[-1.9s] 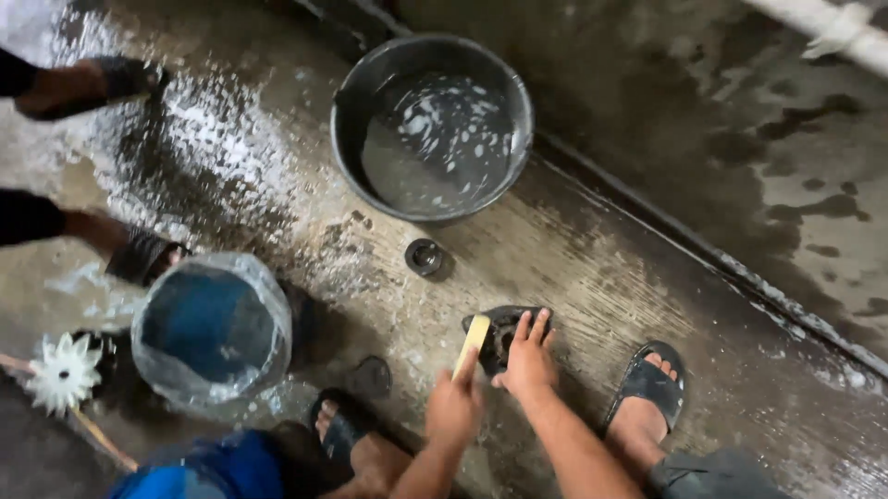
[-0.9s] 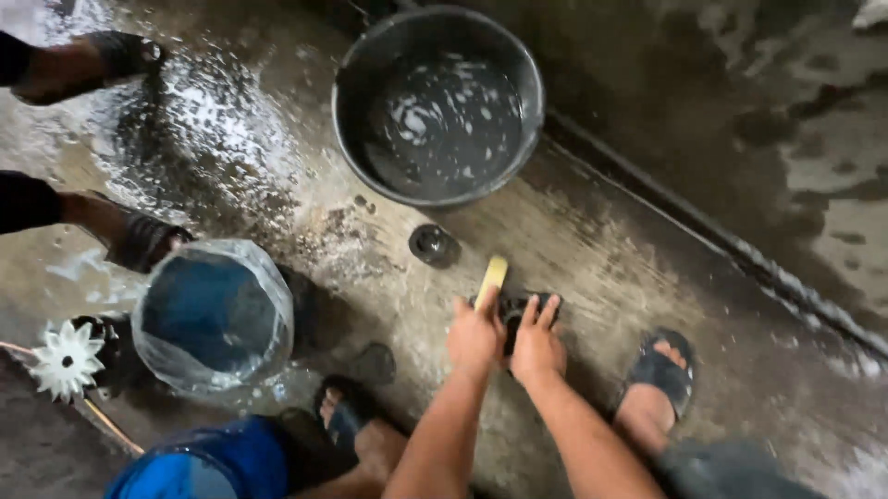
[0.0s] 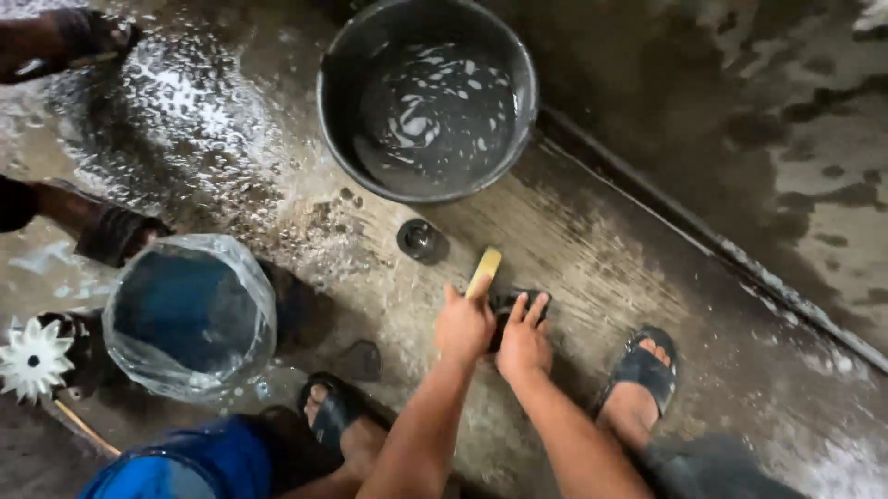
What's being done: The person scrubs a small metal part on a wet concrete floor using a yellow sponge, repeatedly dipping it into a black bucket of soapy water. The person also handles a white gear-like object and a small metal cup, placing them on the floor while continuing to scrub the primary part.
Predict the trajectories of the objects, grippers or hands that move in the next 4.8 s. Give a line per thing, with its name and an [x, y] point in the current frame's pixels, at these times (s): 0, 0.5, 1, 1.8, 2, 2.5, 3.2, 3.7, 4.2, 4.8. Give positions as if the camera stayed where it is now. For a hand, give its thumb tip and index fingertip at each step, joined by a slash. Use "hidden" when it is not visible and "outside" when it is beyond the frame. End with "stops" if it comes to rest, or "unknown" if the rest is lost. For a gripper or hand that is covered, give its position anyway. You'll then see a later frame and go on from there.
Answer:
yellow wooden-handled wire brush: [476, 290] [478, 284] [476, 292] [470, 309] [471, 337] [464, 370] [481, 287] [420, 329] [441, 324] [472, 317]
left hand: [484, 301]/[489, 279] [486, 300]/[492, 274] [485, 308]/[488, 282] [476, 336]/[479, 301] [479, 307]/[481, 289] [483, 330]/[466, 312] [489, 294]/[490, 278] [427, 347]/[414, 321] [434, 157]/[426, 165] [475, 324]/[448, 339]
right hand: [501, 349]/[526, 296] [505, 354]/[528, 300] [505, 356]/[530, 301] [498, 357]/[527, 298] [492, 366]/[530, 302] [488, 364]/[528, 298] [494, 345]/[525, 290] [487, 376]/[510, 302] [495, 365]/[508, 295] [504, 359]/[512, 285]

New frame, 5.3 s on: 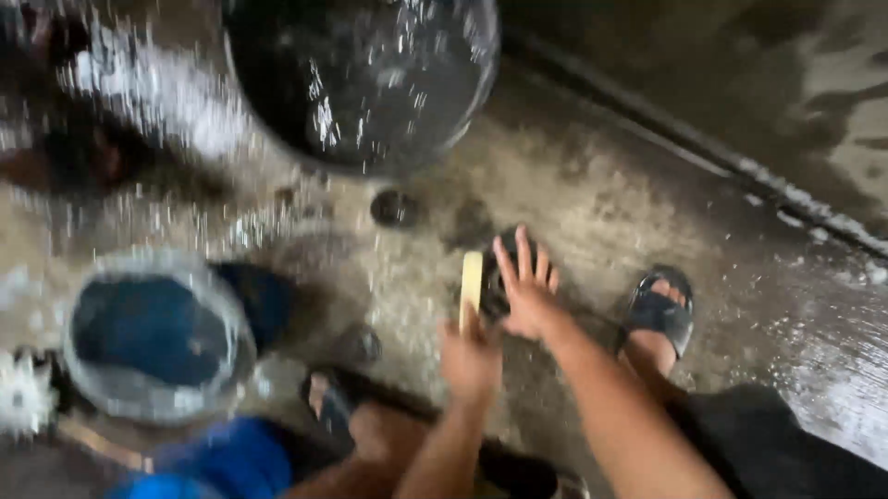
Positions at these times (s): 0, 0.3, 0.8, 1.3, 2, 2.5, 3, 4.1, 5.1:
yellow wooden-handled wire brush: [470, 298] [478, 341] [470, 292] [464, 310] [458, 304] [469, 263] [474, 235] [472, 306] [461, 280]
left hand: [483, 326]/[456, 303] [486, 368]/[473, 339] [484, 313]/[467, 293] [469, 332]/[466, 296] [466, 329]/[456, 300] [477, 289]/[468, 257] [481, 256]/[474, 230] [469, 331]/[445, 308] [466, 310]/[441, 281]
right hand: [508, 324]/[498, 240] [498, 329]/[496, 241] [508, 317]/[496, 240] [490, 334]/[521, 266] [499, 314]/[511, 274] [495, 302]/[506, 260] [498, 325]/[500, 259] [491, 340]/[500, 253] [492, 331]/[499, 251]

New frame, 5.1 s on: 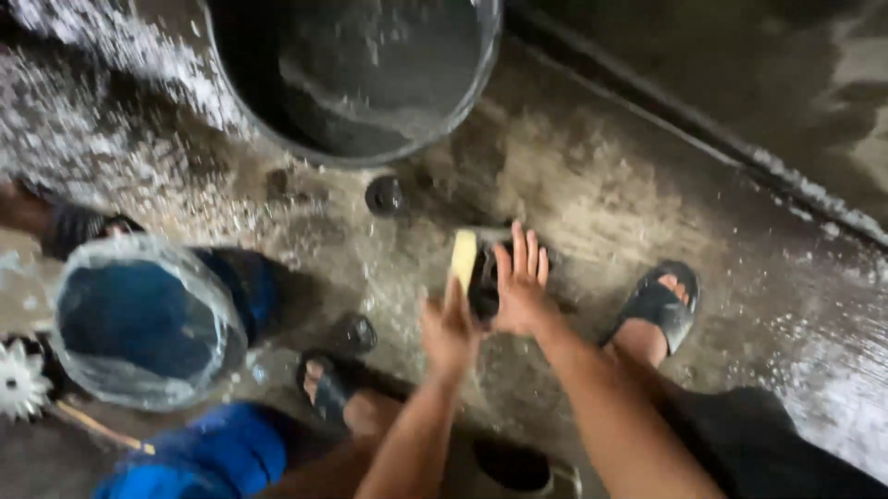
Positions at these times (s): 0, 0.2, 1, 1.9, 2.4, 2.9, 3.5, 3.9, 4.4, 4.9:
yellow wooden-handled wire brush: [458, 277] [454, 238] [474, 238] [488, 242] [481, 262] [463, 309] [474, 266] [457, 292] [452, 294] [460, 261]
left hand: [461, 307]/[437, 277] [459, 268]/[447, 235] [481, 261]/[480, 225] [500, 262]/[490, 236] [486, 285]/[480, 264] [472, 317]/[471, 288] [482, 288]/[477, 262] [458, 314]/[463, 283] [456, 319]/[450, 292] [462, 283]/[464, 259]
right hand: [487, 330]/[497, 249] [483, 334]/[498, 258] [497, 336]/[498, 255] [501, 315]/[498, 255] [508, 320]/[502, 253] [481, 344]/[498, 255] [494, 339]/[500, 257] [480, 340]/[499, 253] stops

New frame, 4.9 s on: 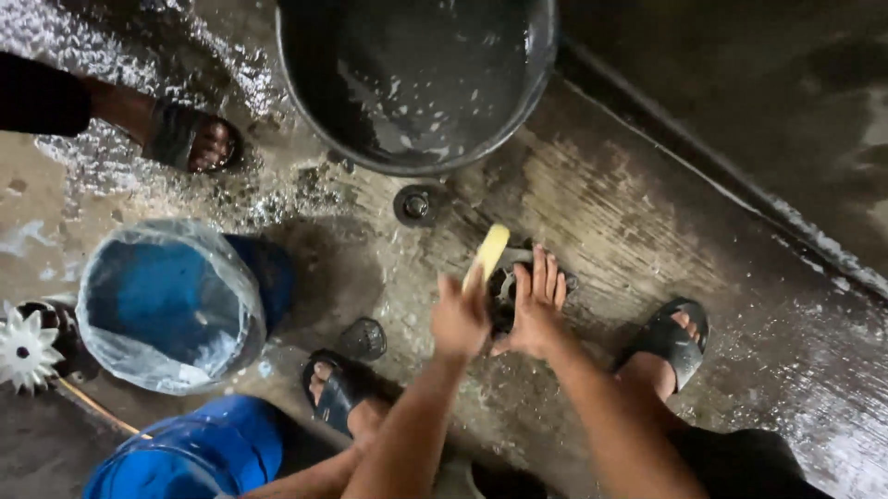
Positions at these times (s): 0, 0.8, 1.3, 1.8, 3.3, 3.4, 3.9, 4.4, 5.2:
yellow wooden-handled wire brush: [479, 270] [477, 291] [473, 264] [475, 335] [481, 251] [480, 246] [485, 237] [427, 342] [481, 278]
dark metal alternator housing cover: [520, 284] [517, 284] [519, 284] [515, 283] [520, 285] [521, 287] [515, 291] [505, 307] [519, 272]
left hand: [479, 292]/[483, 269] [481, 308]/[477, 278] [478, 285]/[474, 261] [469, 358]/[458, 335] [481, 273]/[483, 248] [483, 265]/[479, 241] [484, 259]/[498, 234] [426, 361]/[413, 340] [492, 314]/[488, 273]
right hand: [490, 353]/[516, 268] [494, 346]/[515, 268] [491, 353]/[516, 266] [494, 352]/[519, 267] [493, 351]/[517, 268] [497, 351]/[518, 267] [488, 350]/[517, 272] [506, 354]/[514, 270] [503, 319]/[545, 239]

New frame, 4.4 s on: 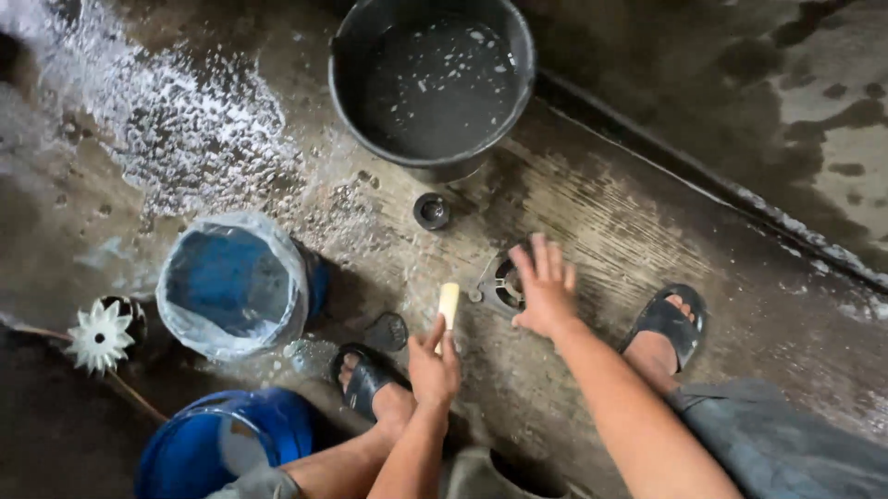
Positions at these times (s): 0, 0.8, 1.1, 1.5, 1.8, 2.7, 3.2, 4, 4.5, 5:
yellow wooden-handled wire brush: [445, 319] [491, 261] [478, 214] [240, 278] [264, 287] [318, 333] [466, 303] [482, 280] [257, 269] [251, 283]
dark metal alternator housing cover: [512, 281] [524, 257] [522, 262] [497, 269] [500, 271] [512, 286] [516, 275] [522, 271] [512, 278] [514, 281]
left hand: [445, 334]/[433, 320] [502, 291]/[496, 257] [486, 232]/[483, 204] [254, 286]/[238, 285] [262, 288]/[259, 294] [304, 318]/[328, 315] [466, 315]/[460, 299] [488, 299]/[488, 274] [267, 274]/[262, 269] [240, 293]/[245, 290]
right hand: [516, 324]/[518, 248] [512, 299]/[543, 228] [503, 304]/[546, 228] [479, 304]/[509, 257] [483, 303]/[515, 267] [515, 311]/[525, 284] [524, 276]/[544, 249] [523, 272]/[546, 246] [500, 316]/[533, 245] [503, 319]/[535, 246]

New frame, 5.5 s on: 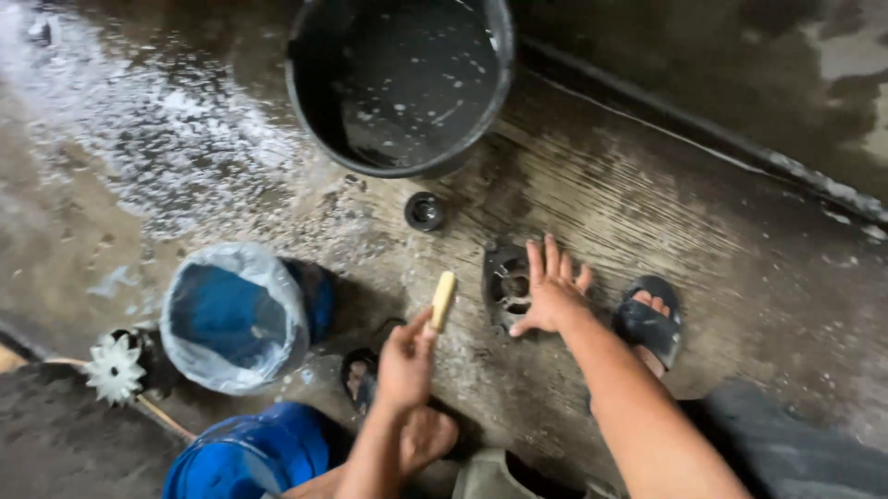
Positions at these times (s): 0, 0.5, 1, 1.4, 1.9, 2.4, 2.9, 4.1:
yellow wooden-handled wire brush: [437, 312] [477, 308] [501, 279] [496, 294] [508, 263] [498, 247] [493, 268] [492, 237]
left hand: [429, 331]/[429, 310] [479, 336]/[483, 305] [512, 314]/[506, 273] [505, 324]/[501, 294] [515, 276]/[514, 252] [502, 259]/[507, 241] [493, 302]/[496, 267] [497, 251]/[499, 225]
right hand: [513, 334]/[533, 242] [515, 322]/[537, 234] [527, 319]/[535, 243] [521, 320]/[535, 238] [539, 321]/[538, 247] [513, 320]/[535, 240] stops

